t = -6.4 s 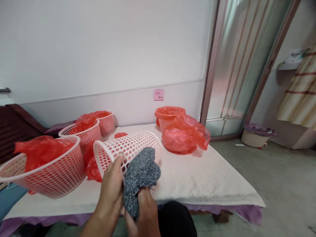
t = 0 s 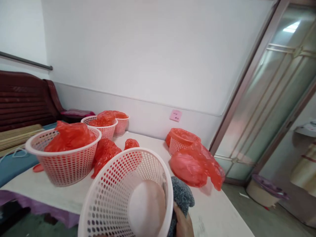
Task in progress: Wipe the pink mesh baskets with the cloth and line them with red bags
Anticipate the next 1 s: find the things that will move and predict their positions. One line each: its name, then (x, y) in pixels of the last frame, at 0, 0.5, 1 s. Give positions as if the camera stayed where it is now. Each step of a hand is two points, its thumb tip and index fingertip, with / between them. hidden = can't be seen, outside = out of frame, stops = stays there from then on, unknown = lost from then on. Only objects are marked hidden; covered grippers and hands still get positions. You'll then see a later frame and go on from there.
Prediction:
gray fuzzy cloth: (181, 199) (191, 201) (206, 193)
right hand: (174, 202)/(173, 200) (173, 207)/(172, 201) (194, 197)/(194, 187)

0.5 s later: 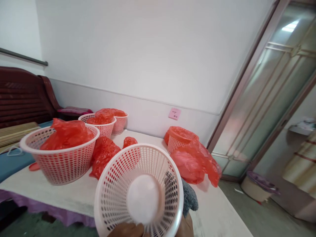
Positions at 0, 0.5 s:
gray fuzzy cloth: (189, 197) (203, 190)
right hand: (171, 204)/(170, 198) (192, 194)/(192, 184)

